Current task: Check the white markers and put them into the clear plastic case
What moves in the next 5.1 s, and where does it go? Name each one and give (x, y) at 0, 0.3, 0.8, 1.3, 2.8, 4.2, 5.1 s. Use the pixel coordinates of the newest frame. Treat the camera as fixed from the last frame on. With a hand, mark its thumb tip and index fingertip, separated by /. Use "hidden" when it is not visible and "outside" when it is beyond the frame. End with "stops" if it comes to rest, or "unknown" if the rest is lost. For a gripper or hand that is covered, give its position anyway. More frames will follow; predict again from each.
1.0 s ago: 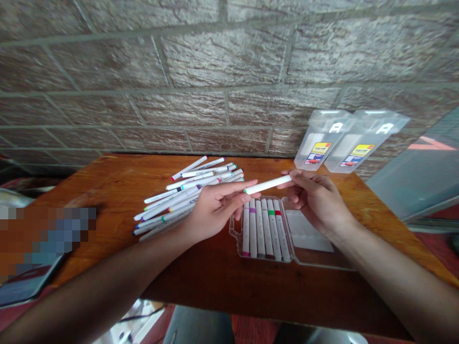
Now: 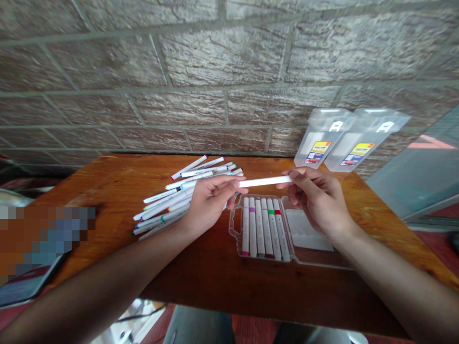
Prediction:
white marker with green ends: (265, 182) (268, 185) (268, 197) (269, 202) (266, 205) (269, 204) (255, 192)
left hand: (244, 182)/(247, 180) (250, 190)/(251, 182) (256, 200)/(258, 191) (257, 204)/(258, 201) (258, 208)/(256, 206) (259, 207)/(260, 205) (244, 184)/(246, 189)
right hand: (288, 172)/(284, 176) (280, 178)/(281, 183) (265, 201)/(262, 200) (263, 205)/(260, 205) (271, 208)/(261, 211) (258, 208)/(264, 214) (265, 196)/(268, 204)

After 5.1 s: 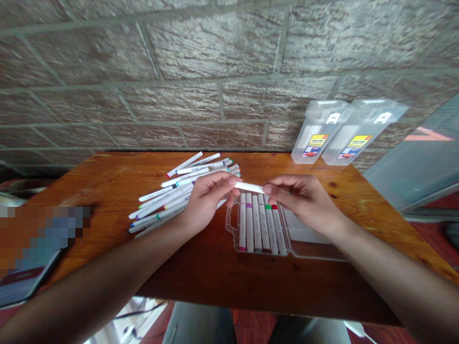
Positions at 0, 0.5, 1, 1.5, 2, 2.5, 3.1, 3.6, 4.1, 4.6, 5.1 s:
white marker with green ends: (251, 187) (249, 183) (249, 179) (249, 178) (250, 178) (251, 177) (254, 176) (255, 176) (256, 177) (257, 178) (265, 184)
left hand: (239, 180)/(242, 184) (233, 174)/(235, 179) (232, 172)/(233, 176) (230, 170)/(232, 174) (230, 170)/(231, 174) (232, 171)/(235, 173) (233, 176)/(242, 169) (234, 176)/(242, 170) (236, 177)/(242, 173) (238, 178)/(241, 176) (245, 186)/(245, 185)
right hand: (260, 191)/(264, 200) (266, 188)/(261, 188) (271, 183)/(264, 180) (276, 183)/(265, 175) (278, 182)/(263, 175) (270, 178)/(266, 174) (277, 172)/(274, 170) (277, 171)/(274, 171) (278, 171)/(274, 171) (276, 172)/(273, 173) (265, 185)/(267, 186)

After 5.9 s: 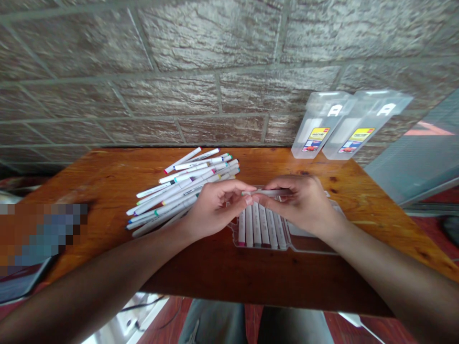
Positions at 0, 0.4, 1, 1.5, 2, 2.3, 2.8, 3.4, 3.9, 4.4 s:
white marker with green ends: (264, 193) (263, 195) (265, 197) (263, 196) (263, 197) (264, 196) (264, 195) (250, 185) (248, 181) (248, 177)
left hand: (254, 200)/(257, 195) (252, 197)/(251, 196) (251, 200)/(255, 197) (251, 199)/(251, 196) (251, 200)/(253, 198) (251, 201)/(254, 196) (251, 198)/(254, 195) (240, 179)/(245, 181) (233, 173)/(239, 174) (229, 168)/(234, 170)
right hand: (256, 198)/(264, 202) (261, 199)/(259, 200) (256, 201)/(262, 204) (261, 200)/(258, 199) (257, 202)/(258, 201) (255, 201)/(262, 206) (255, 200)/(259, 205) (260, 189)/(259, 193) (263, 185)/(259, 184) (270, 180)/(262, 178)

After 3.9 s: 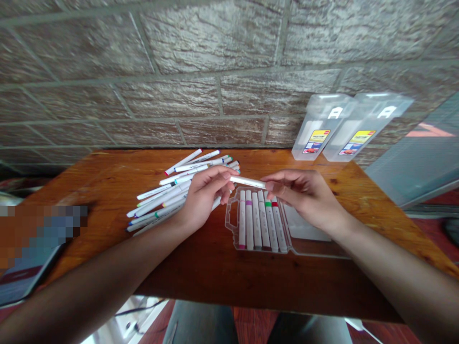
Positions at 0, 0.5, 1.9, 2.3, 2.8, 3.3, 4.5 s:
white marker with green ends: (248, 182) (248, 178) (250, 177) (250, 178) (252, 178) (257, 174) (258, 175)
right hand: (263, 186)/(259, 185) (270, 182)/(262, 179) (279, 178)/(266, 173) (273, 177)/(264, 178) (277, 177)/(267, 175) (277, 169)/(277, 172) (277, 167)/(279, 172)

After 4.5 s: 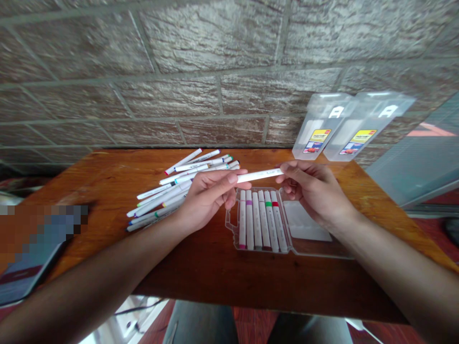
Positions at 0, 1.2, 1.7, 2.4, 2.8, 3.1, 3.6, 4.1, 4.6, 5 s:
white marker with green ends: (259, 175) (261, 177) (259, 177) (256, 179) (259, 178) (264, 192) (267, 200) (260, 196) (259, 198) (255, 193)
left hand: (239, 176)/(248, 172) (245, 182)/(244, 181) (244, 185)/(251, 177) (248, 188)/(244, 182) (244, 183)/(245, 179) (249, 190)/(255, 187) (252, 201)/(263, 196) (255, 197)/(250, 196) (257, 202)/(258, 202) (255, 193)/(250, 193)
right hand: (277, 167)/(280, 172) (280, 166)/(279, 170) (278, 170)/(282, 175) (276, 171)/(279, 178) (276, 169)/(281, 175) (259, 194)/(268, 198) (254, 201)/(269, 208) (258, 200)/(257, 200) (254, 201)/(266, 207) (256, 201)/(258, 199)

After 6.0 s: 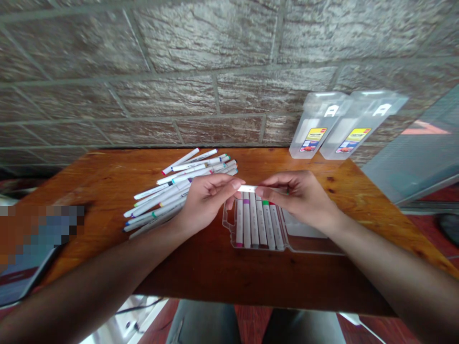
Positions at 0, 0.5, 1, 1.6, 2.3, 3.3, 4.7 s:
white marker with green ends: (249, 188) (250, 190) (246, 183) (246, 178) (249, 177) (252, 177) (257, 213)
left hand: (244, 182)/(246, 186) (247, 189)/(251, 187) (234, 173)/(238, 178) (230, 169)/(233, 173) (229, 168)/(232, 172) (236, 174)/(236, 172) (257, 218)/(272, 206)
right hand: (255, 193)/(256, 194) (254, 195)/(261, 202) (258, 188)/(257, 193) (266, 183)/(255, 177) (274, 180)/(258, 174) (266, 173)/(266, 179) (257, 203)/(250, 201)

